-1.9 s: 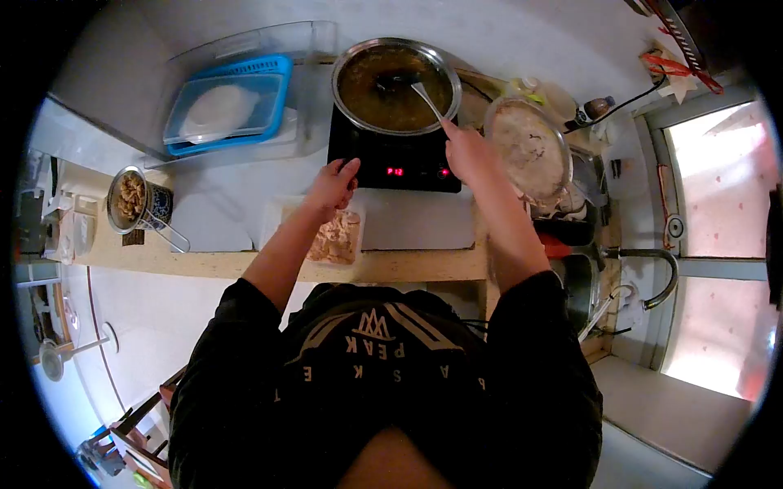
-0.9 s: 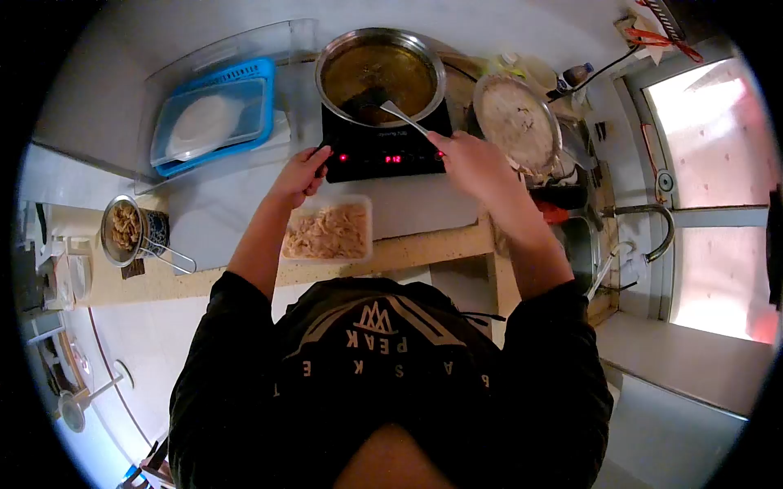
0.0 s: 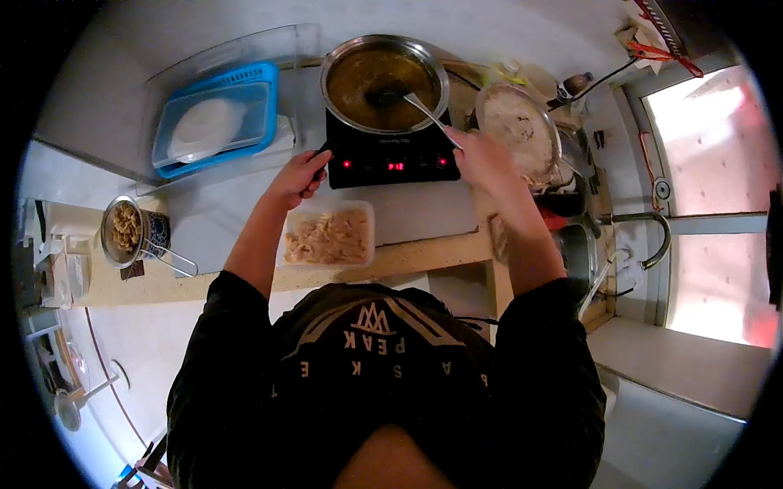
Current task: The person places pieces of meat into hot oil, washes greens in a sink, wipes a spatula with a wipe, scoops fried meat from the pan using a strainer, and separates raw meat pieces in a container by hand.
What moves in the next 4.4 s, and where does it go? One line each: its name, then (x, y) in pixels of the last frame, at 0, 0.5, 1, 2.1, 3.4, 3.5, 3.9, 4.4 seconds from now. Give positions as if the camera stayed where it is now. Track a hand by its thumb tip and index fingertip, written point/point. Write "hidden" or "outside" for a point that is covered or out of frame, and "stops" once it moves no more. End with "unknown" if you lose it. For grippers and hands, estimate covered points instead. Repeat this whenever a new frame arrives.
black spatula with metal handle: (422, 106) (408, 76) (439, 96) (439, 104) (178, 161) (144, 204) (145, 237) (165, 227)
left hand: (330, 153)/(328, 161) (327, 152)/(328, 160) (327, 153)/(326, 161) (322, 150)/(317, 160) (208, 267)/(218, 258) (203, 286)/(213, 277) (207, 309)/(215, 301) (224, 290)/(233, 283)
right hand: (462, 152)/(449, 130) (438, 113)/(429, 95) (475, 142)/(465, 121) (471, 170)/(467, 149) (260, 197)/(244, 176) (209, 225)/(193, 208) (192, 238)/(174, 232) (216, 229)/(195, 217)

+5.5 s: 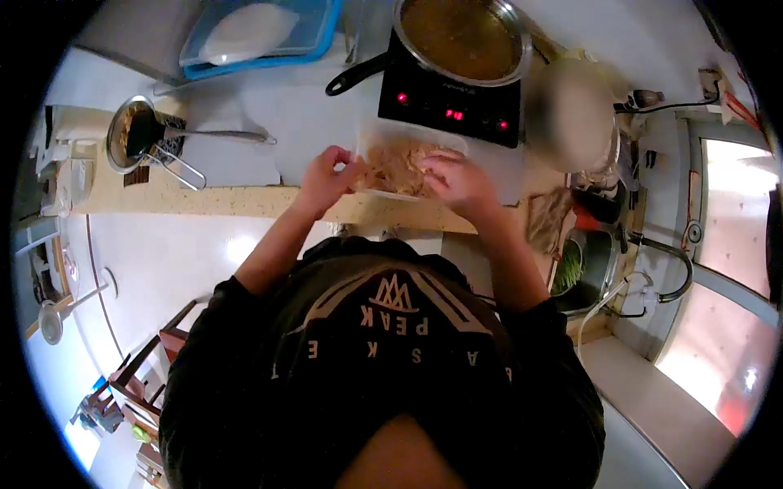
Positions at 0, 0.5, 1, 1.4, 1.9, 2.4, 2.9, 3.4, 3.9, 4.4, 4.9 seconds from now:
clear plastic container of raw meat: (407, 166) (420, 160) (419, 159) (422, 162) (424, 160) stops
left hand: (360, 162)/(353, 163) (382, 161)/(374, 161) (379, 162)/(373, 162) stops
right hand: (430, 178)/(425, 163) (435, 177)/(411, 160) (421, 174)/(413, 167) (440, 157)/(429, 145) (435, 157)/(433, 147) (443, 157)/(430, 143) (442, 160)/(429, 142) (448, 151)/(435, 137) (427, 164)/(421, 147) (440, 155)/(444, 148) (457, 151)/(451, 140)

